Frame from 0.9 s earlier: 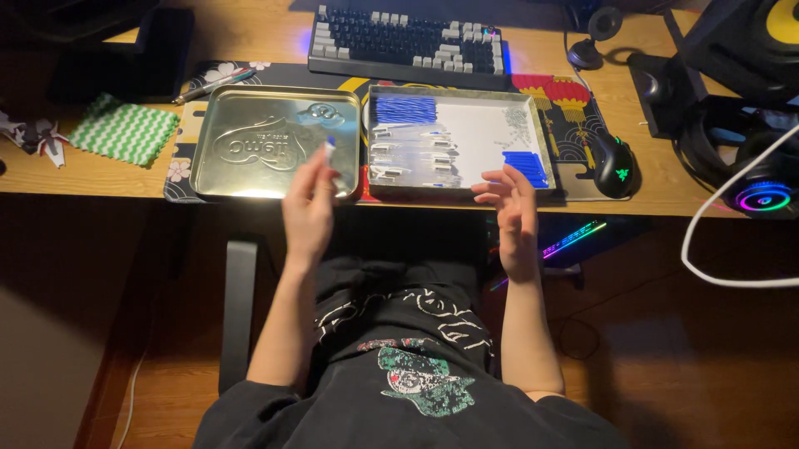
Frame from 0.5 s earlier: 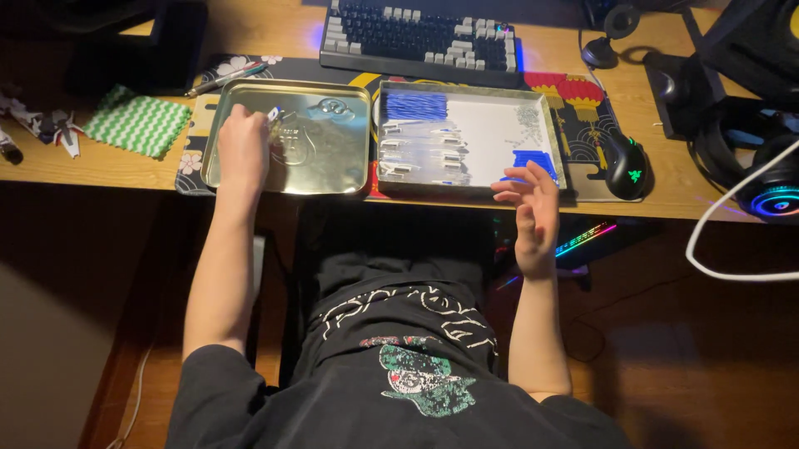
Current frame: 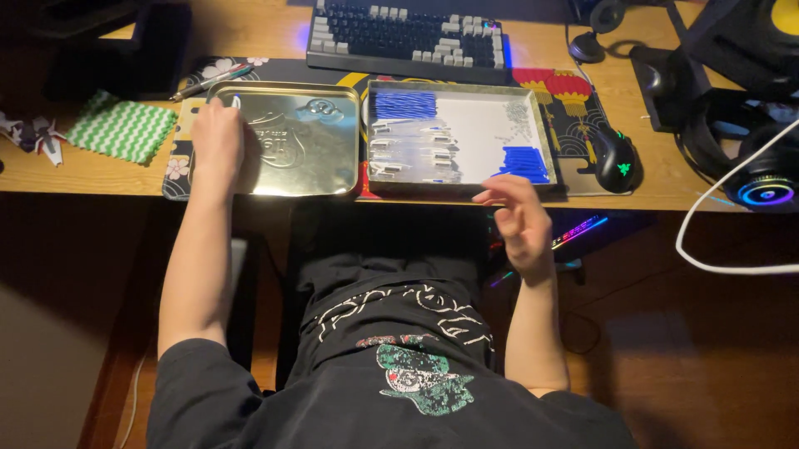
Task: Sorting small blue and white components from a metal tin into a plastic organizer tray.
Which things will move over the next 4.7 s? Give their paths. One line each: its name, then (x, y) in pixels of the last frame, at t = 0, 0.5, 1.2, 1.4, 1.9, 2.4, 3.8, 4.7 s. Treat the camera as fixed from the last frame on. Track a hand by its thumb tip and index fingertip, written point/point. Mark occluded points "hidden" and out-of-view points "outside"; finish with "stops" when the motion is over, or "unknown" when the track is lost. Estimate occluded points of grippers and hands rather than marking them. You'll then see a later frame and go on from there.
assembled blue and clear pen: (233, 106) (212, 104) (212, 126) stops
clear pen barrel with white clip: hidden hidden (416, 174) (423, 175) (423, 174) (429, 163) (402, 177) (408, 188)
left hand: (233, 111)/(231, 119) (214, 106)/(208, 116) (377, 164)/(379, 150) (378, 169)/(381, 164) (392, 174)/(395, 165) (412, 176)/(415, 156) (416, 182)/(413, 168) (418, 193)/(417, 184)
right hand: (503, 214)/(490, 183) (501, 208)/(490, 194) (466, 179)/(461, 173) (468, 181)/(462, 173) (451, 179)/(444, 157) (455, 167)/(451, 159) (459, 157)/(455, 146) (442, 179)/(434, 166)

